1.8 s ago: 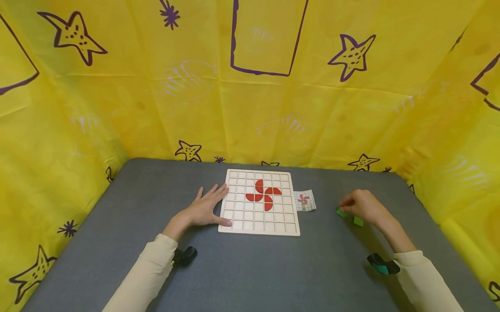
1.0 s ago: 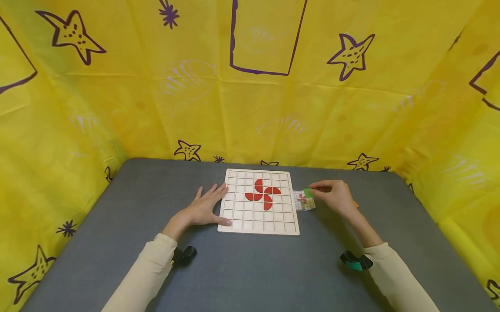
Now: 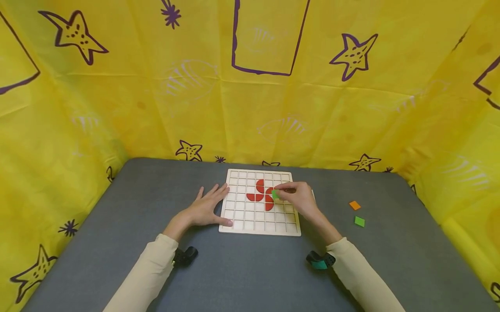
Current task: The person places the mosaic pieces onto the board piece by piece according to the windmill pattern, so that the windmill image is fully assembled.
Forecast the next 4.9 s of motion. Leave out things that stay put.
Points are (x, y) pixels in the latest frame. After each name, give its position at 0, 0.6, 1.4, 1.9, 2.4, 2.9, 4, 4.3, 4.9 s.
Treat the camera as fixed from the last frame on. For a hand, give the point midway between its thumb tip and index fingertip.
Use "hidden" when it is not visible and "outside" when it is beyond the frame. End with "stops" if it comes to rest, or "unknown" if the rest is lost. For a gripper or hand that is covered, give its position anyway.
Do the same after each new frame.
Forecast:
green square mosaic tile: (275, 194) (262, 205) stops
orange square mosaic tile: (355, 205) (355, 205) (355, 205) (355, 205) hidden hidden (353, 206) (343, 204) (314, 198)
right hand: (273, 193) (260, 203) (264, 201) (301, 187) (327, 189) (348, 199) (350, 203) (341, 200) (314, 196)

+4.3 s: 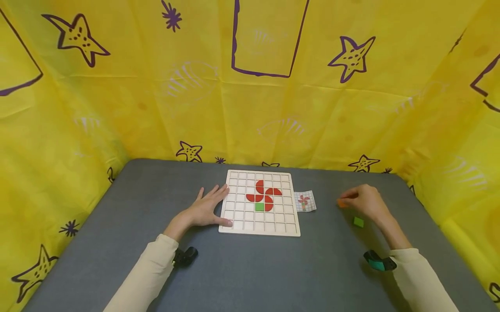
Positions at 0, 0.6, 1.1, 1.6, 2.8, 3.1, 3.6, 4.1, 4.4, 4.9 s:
orange square mosaic tile: (341, 205) (313, 199) (292, 204) (277, 212) (259, 215) stops
right hand: (340, 200) (313, 197) (293, 203) (276, 210) (258, 215) (265, 210) (302, 202) (334, 208) (349, 217) (354, 222)

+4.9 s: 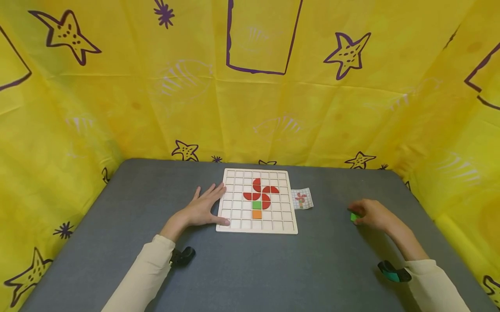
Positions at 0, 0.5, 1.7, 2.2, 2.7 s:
green square mosaic tile: (355, 217) (354, 216) (332, 213) (307, 209) (280, 216)
right hand: (351, 219) (351, 220) (331, 211) (308, 208) (281, 215)

